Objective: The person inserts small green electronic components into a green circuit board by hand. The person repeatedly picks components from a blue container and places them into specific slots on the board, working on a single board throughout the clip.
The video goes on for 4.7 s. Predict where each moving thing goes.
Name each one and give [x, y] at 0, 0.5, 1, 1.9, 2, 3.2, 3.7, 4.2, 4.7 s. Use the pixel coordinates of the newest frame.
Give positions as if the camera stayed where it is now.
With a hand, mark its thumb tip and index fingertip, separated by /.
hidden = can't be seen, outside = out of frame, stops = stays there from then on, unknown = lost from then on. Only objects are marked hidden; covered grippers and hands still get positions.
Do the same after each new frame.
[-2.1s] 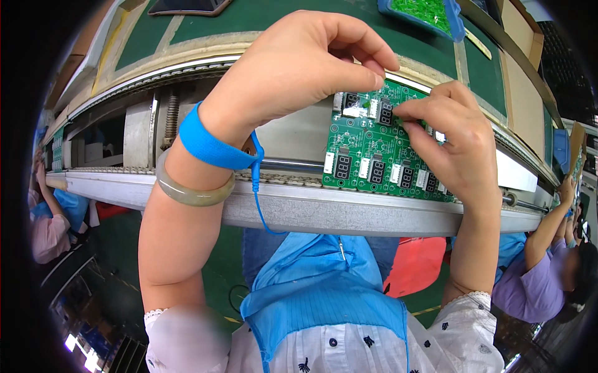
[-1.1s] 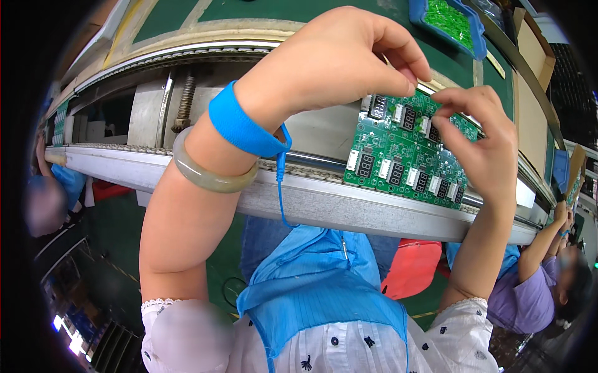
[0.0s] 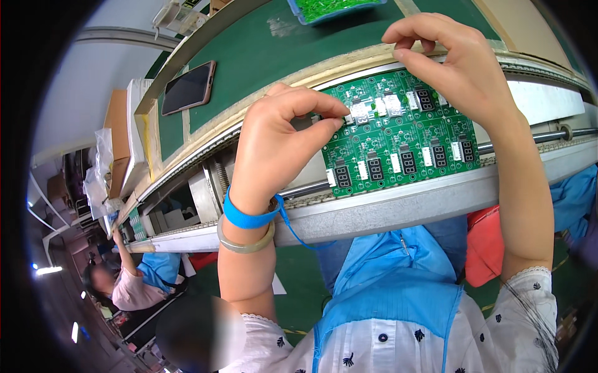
small green LED: hidden hidden hidden hidden hidden hidden outside [447, 60] [445, 79]
small green LED: hidden hidden hidden hidden hidden hidden [373, 6] [401, 69] [398, 73]
left hand: [330, 125]/[335, 112] [331, 126]/[340, 112] [331, 126]/[340, 112] [318, 98]/[318, 82] [310, 69]/[310, 55] outside [362, 7]/[361, 3] [395, 76]/[394, 63] [389, 83]/[391, 69]
right hand: [404, 52]/[394, 38] [409, 53]/[397, 40] [406, 54]/[394, 44] [399, 36]/[389, 25] [393, 9]/[384, 2] outside outside [453, 66]/[440, 51] [457, 84]/[444, 69]

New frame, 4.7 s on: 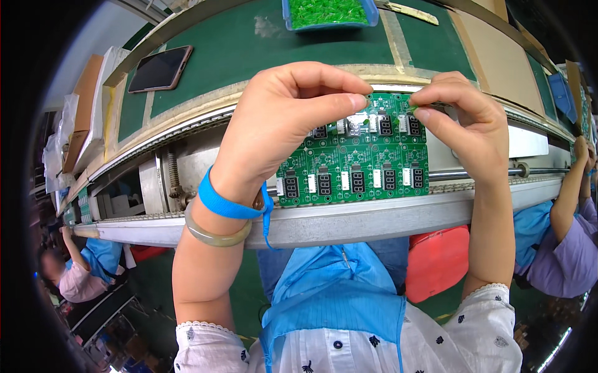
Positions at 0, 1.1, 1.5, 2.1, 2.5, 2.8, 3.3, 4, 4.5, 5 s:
small green LED: [412, 109] [394, 121] stops
small green LED: [368, 96] [370, 108] [370, 109] [371, 111] [370, 117] [370, 122] [369, 123] [370, 119] [365, 122] [365, 122]
left hand: [357, 104]/[363, 91] [358, 112]/[363, 99] [357, 113]/[363, 101] [359, 116]/[364, 103] [359, 124]/[367, 108] [358, 128]/[375, 113] [357, 128]/[374, 119] [356, 124]/[377, 111] [322, 10]/[320, 3] [321, 4]/[318, 1]
right hand: [423, 116]/[414, 99] [410, 130]/[400, 121] [413, 131]/[400, 119] [429, 103]/[419, 81] [432, 92]/[428, 76] [433, 94]/[430, 77] [432, 92]/[430, 76] [445, 95]/[441, 81] [359, 2]/outside outside

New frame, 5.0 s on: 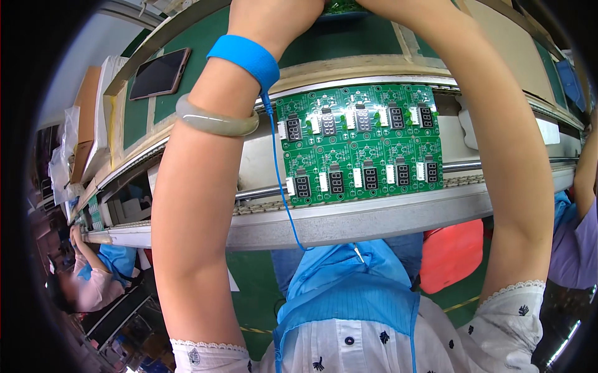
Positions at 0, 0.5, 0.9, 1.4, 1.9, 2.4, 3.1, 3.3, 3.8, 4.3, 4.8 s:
small green LED: hidden hidden [462, 106] [444, 118] [439, 120] [434, 123] stops
small green LED: hidden hidden [345, 43] [316, 93] [320, 99] [325, 99] [328, 96] [325, 100] [293, 99] [303, 107] [310, 125]
left hand: outside outside [330, 45]/[336, 39] [301, 98]/[308, 85] [306, 106]/[312, 92] [310, 108]/[316, 90] [314, 106]/[320, 90] [312, 106]/[318, 90] [281, 105]/[288, 88] [291, 115]/[292, 102] [292, 130]/[295, 118]
right hand: outside [433, 32]/[424, 19] [462, 106]/[453, 90] [450, 120]/[446, 109] [447, 121]/[450, 114] [446, 123]/[451, 114] [461, 105]/[463, 97] [430, 35]/[435, 30] outside outside outside

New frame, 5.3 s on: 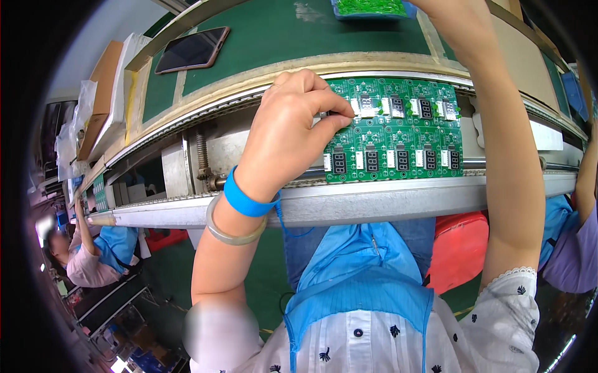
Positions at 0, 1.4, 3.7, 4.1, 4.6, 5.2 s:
small green LED: hidden [422, 90] [379, 113] stops
left hand: [337, 122]/[342, 110] [339, 124]/[342, 117] [344, 119]/[344, 116] [347, 119]/[348, 112] [359, 7]/[356, 6] outside
right hand: outside [429, 94]/[421, 80] [395, 119]/[379, 103] [401, 107]/[388, 90] [400, 4]/outside outside

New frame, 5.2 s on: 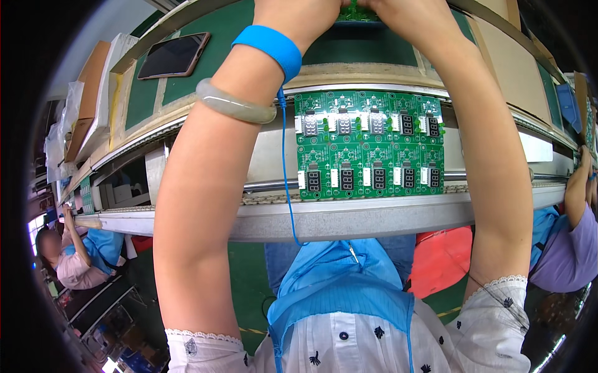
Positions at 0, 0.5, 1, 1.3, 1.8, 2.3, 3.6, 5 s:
small green LED: hidden hidden [436, 109] [440, 119] [436, 122] [425, 133] hidden [416, 128]
small green LED: hidden hidden [392, 66] [392, 104] [388, 108] [392, 114] [397, 116] [390, 116]
left hand: outside outside [381, 67]/[376, 59] [386, 111]/[385, 95] [375, 115]/[377, 102] [379, 119]/[381, 106] stops
right hand: outside [400, 1]/outside [445, 112]/[437, 97] [447, 124]/[438, 108] [442, 128]/[436, 113] [438, 139]/[438, 135] unknown

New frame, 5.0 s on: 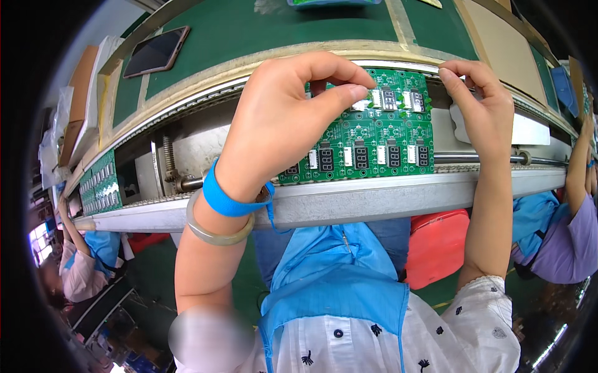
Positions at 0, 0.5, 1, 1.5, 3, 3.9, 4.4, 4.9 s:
small green LED: [369, 90] [371, 105] [370, 112] [370, 114] hidden hidden hidden hidden
left hand: [358, 94]/[360, 86] [352, 105]/[356, 95] [358, 113]/[360, 106] [354, 111]/[359, 105] [247, 14]/[266, 35] [263, 14]/[279, 40] [264, 10]/[279, 31] [265, 9]/[279, 34]
right hand: [445, 74]/[446, 69] [443, 78]/[444, 72] [448, 81]/[451, 76] [452, 84]/[452, 78] [449, 72]/[449, 68] [445, 47]/[446, 45] outside outside

